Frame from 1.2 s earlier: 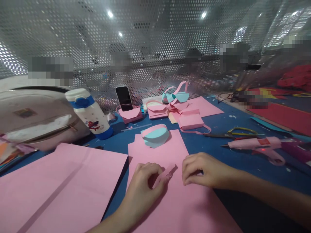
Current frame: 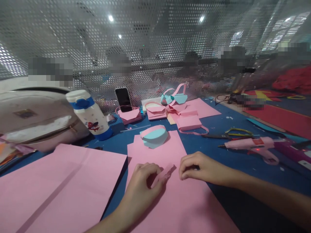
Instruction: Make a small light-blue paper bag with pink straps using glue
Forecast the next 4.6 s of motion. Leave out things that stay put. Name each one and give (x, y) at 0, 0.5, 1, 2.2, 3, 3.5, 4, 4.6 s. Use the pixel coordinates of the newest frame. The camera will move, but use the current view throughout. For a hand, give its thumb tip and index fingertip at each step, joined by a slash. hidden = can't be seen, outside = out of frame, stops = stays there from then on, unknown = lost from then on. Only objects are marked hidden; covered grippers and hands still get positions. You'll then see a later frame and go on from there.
narrow pink paper strip: (165, 173) (164, 173) (164, 172) (172, 174) (169, 174) (169, 182) (166, 178) (167, 171)
left hand: (167, 173)/(161, 187) (165, 175)/(162, 187) (170, 171)/(161, 187) (165, 175)/(165, 185) (165, 176)/(169, 185) (168, 181)/(166, 182) (166, 177)/(165, 182) (164, 172)/(163, 171)
right hand: (181, 178)/(182, 184) (182, 182)/(185, 186) (181, 179)/(186, 175) (183, 171)/(182, 174) outside (174, 192)/(174, 175) (168, 178)/(170, 183) (172, 168)/(172, 174)

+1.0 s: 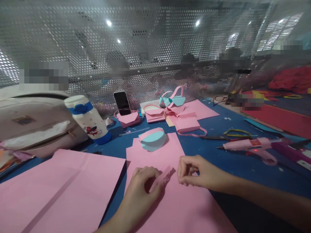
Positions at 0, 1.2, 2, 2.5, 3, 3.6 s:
narrow pink paper strip: (163, 176) (170, 177) (167, 177) (167, 186) (165, 181) (165, 175)
left hand: (168, 175)/(160, 191) (164, 179)/(164, 189) (164, 180)/(168, 189) (166, 185)/(165, 186) (164, 181)/(164, 186) (162, 176)/(161, 174)
right hand: (180, 182)/(185, 179) (181, 174)/(180, 177) outside (172, 196)/(173, 179) (166, 182)/(169, 187) (170, 171)/(170, 178)

